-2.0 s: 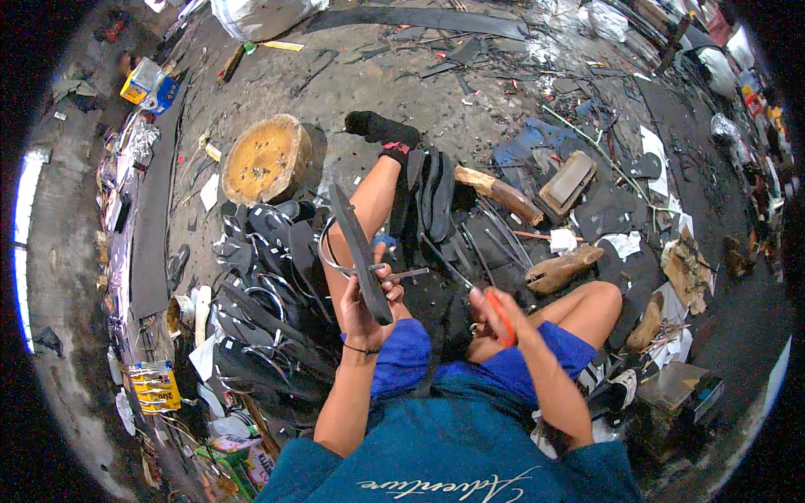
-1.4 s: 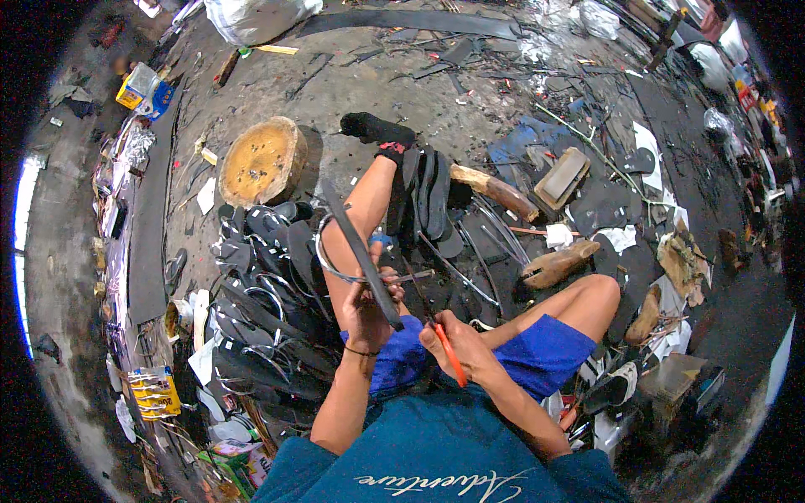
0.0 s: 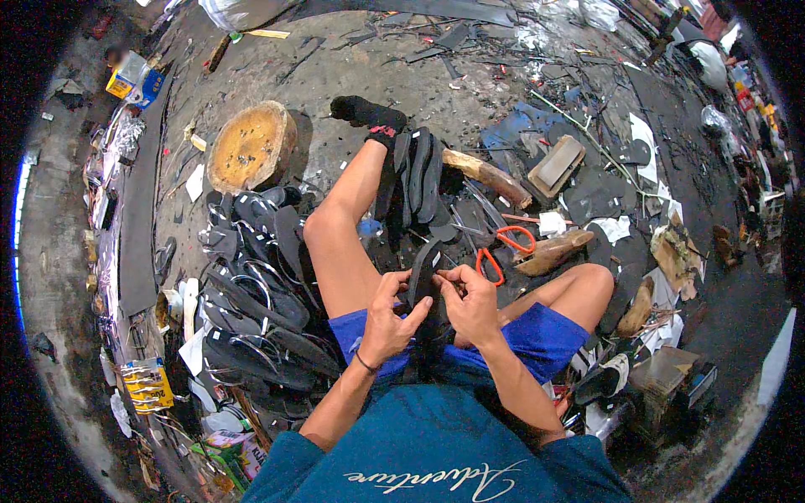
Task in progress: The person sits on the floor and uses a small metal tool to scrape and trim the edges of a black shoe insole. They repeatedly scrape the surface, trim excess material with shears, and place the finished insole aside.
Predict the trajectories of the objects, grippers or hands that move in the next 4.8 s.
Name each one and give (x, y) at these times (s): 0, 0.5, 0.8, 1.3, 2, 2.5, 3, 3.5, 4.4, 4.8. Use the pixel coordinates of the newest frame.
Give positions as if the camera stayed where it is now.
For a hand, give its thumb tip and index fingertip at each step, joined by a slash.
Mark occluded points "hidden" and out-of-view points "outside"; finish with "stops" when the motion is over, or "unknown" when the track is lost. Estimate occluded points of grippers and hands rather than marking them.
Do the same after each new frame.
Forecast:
black flip-flop with silver straps: (424, 283) (426, 275) (427, 284) (422, 255) hidden hidden hidden hidden hidden hidden
black flip-flop sole with white sticker: hidden hidden hidden hidden (418, 155) (373, 238) (358, 320) (353, 319) (335, 348) (335, 348)
silver sandal strap: hidden hidden hidden hidden hidden hidden hidden hidden (404, 263) (268, 224)
left hand: (428, 299)/(413, 275) (424, 303)/(412, 280) (422, 277)/(416, 250) (418, 269)/(395, 234) (218, 339)/(184, 331) (340, 227)/(317, 208) (345, 297)/(305, 273) (355, 286)/(312, 265) (372, 207)/(364, 183) (246, 202)/(238, 179)
right hand: (439, 280)/(442, 278) (440, 280)/(444, 275) (448, 275)/(449, 244) (450, 274)/(441, 259) (411, 185)/(440, 173) (389, 250)/(391, 236) (495, 219)/(497, 217) (502, 195)/(509, 192) (416, 269)/(407, 260) (466, 256)/(466, 248)

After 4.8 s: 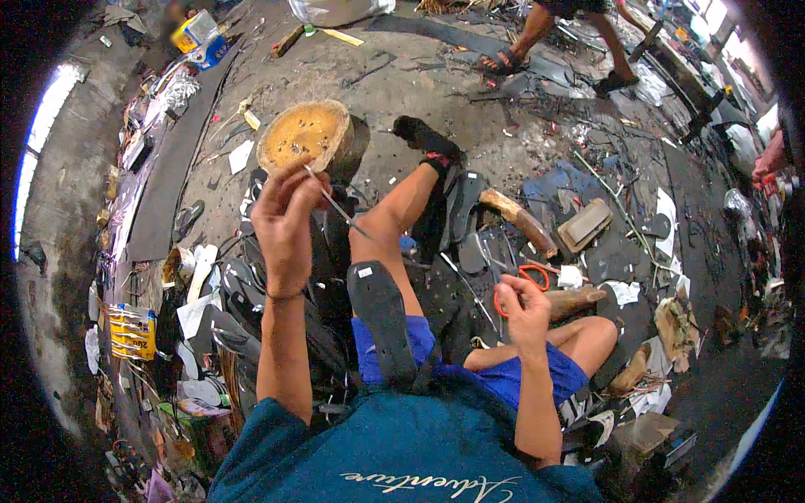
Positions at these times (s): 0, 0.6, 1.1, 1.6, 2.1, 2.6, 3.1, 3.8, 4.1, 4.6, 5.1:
black flip-flop sole with white sticker: (382, 322) (382, 322) (383, 316) (402, 312) (382, 350) (415, 342) (417, 340) (443, 342) (430, 338) (437, 326) (444, 306)
silver sandal strap: (340, 207) (445, 257) (430, 280) (424, 312) (422, 314) hidden hidden hidden (462, 318) (455, 337) (469, 309)
left hand: (326, 181)/(322, 159) (433, 248)/(430, 233) (386, 296)/(344, 267) (404, 322)/(395, 299) (410, 321)/(402, 298) (431, 326)/(431, 299) (436, 337)/(436, 307) (433, 335)/(443, 319) (436, 334)/(441, 293) (428, 353)/(432, 327) (440, 348)/(435, 325)
right hand: (497, 285)/(498, 278) (450, 291)/(452, 274) (431, 289)/(432, 283) (419, 315)/(427, 310) (417, 318)/(422, 309) (444, 324)/(450, 321) (452, 333)/(449, 334) (466, 362)/(478, 359) (458, 330)/(465, 327) (459, 350)/(455, 335) (476, 324)/(479, 317)

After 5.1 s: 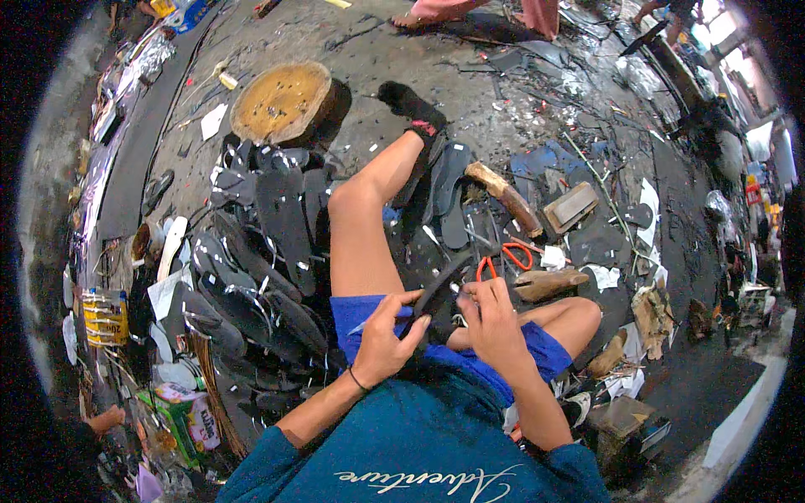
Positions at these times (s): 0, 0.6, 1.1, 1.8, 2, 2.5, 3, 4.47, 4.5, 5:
black flip-flop sole with white sticker: (438, 289) (385, 243) (421, 256) (413, 199) (413, 206) (416, 220) (429, 214) (447, 220) (446, 221) (446, 229)
silver sandal strap: (458, 290) (466, 276) (474, 264) (476, 189) (484, 199) (467, 220) (483, 207) (497, 239) (494, 239) (481, 229)
left hand: (427, 331)/(422, 307) (361, 305)/(355, 273) (385, 301)/(380, 275) (419, 262)/(409, 226) (425, 274)/(414, 237) (417, 278)/(405, 253) (425, 257)/(411, 234) (438, 268)/(425, 243) (439, 268)/(427, 242) (439, 262)/(436, 244)
right hand: (465, 306)/(468, 298) (519, 278)/(517, 255) (490, 277)/(492, 267) (452, 279)/(452, 272) (446, 265)/(453, 256) (432, 275)/(443, 270) (439, 261)/(444, 262) (459, 276)/(459, 270) (460, 276)/(462, 268) (472, 273)/(461, 262)

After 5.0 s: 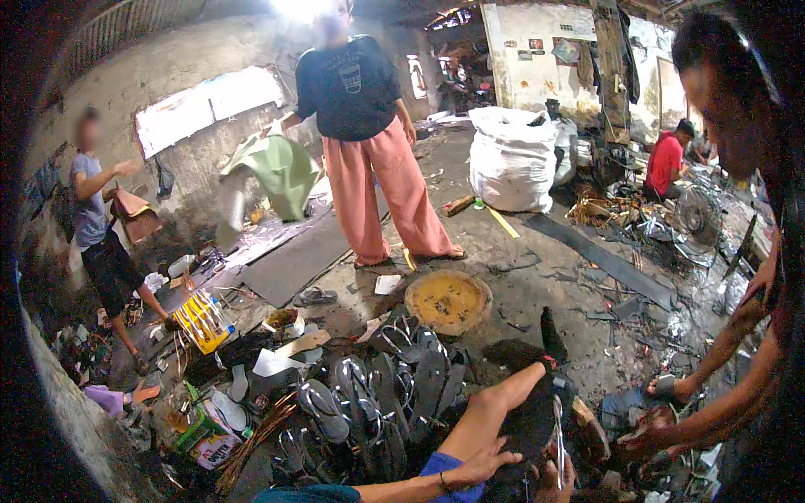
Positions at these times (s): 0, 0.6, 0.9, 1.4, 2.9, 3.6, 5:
black flip-flop sole with white sticker: (533, 434) (540, 448) (528, 467) (499, 480) (542, 485) (548, 496) (514, 432)
silver sandal strap: (558, 438) (556, 468) (595, 481) (501, 492) (561, 474) (559, 490) (525, 404)
left hand: (518, 454)/(521, 444) (507, 479)/(518, 451) (493, 470)/(505, 447) (495, 480)/(500, 466) (502, 486)/(512, 490) (520, 502)/(528, 496) (522, 440)/(525, 420)
right hand: (538, 467)/(534, 458) (553, 473)/(568, 458) (592, 477)/(595, 470) (506, 490)/(512, 484) (573, 464)/(581, 457) (573, 468)/(583, 467) (518, 475)/(530, 455)

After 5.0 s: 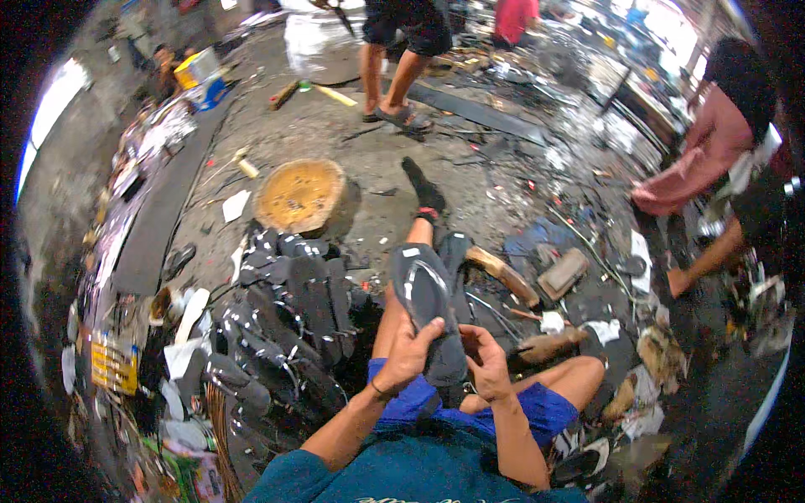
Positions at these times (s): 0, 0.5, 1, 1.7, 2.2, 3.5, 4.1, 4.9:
black flip-flop sole with white sticker: (429, 314) (452, 328) (475, 360) (463, 362) (458, 375) (369, 257) (403, 148) (456, 95)
silver sandal strap: (425, 279) (464, 303) (485, 337) (477, 345) (468, 359) (352, 234) (402, 131) (457, 92)
left hand: (442, 322)/(433, 297) (451, 351)/(449, 331) (439, 366)/(452, 361) (438, 367)/(445, 358) (461, 385)/(461, 378) (350, 257)/(379, 259) (402, 147)/(406, 160) (457, 88)/(455, 105)
right hand: (458, 357)/(458, 331) (484, 332)/(490, 316) (498, 319)/(505, 307) (491, 328)/(499, 323) (474, 334)/(487, 327) (550, 358)/(549, 351) (541, 217)/(542, 215) (459, 95)/(462, 95)

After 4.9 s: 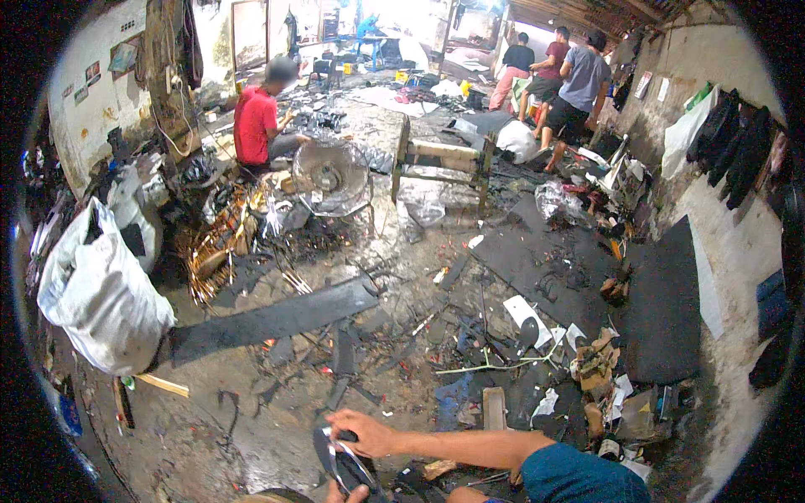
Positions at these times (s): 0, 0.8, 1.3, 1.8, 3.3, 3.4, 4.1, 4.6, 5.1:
black flip-flop sole with white sticker: (345, 463) (102, 388) (96, 291) (120, 236) (397, 180) (411, 180) (408, 137) (354, 102) (389, 93)
silver sandal strap: (340, 455) (95, 375) (94, 288) (123, 224) (408, 164) (419, 166) (414, 128) (348, 97) (380, 89)
left hand: (364, 488)/(360, 478) (112, 406)/(139, 428) (91, 315)/(113, 341) (101, 243)/(118, 265) (402, 162)/(397, 191) (413, 170)/(407, 197) (414, 137)/(403, 152) (355, 105)/(359, 110) (392, 90)/(395, 99)
right hand: (337, 447)/(334, 437) (123, 415)/(146, 415) (105, 258)/(113, 252) (136, 213)/(137, 201) (403, 164)/(416, 161) (416, 162)/(429, 158) (422, 146)/(420, 156) (436, 90)/(435, 95) (439, 42)/(436, 46)

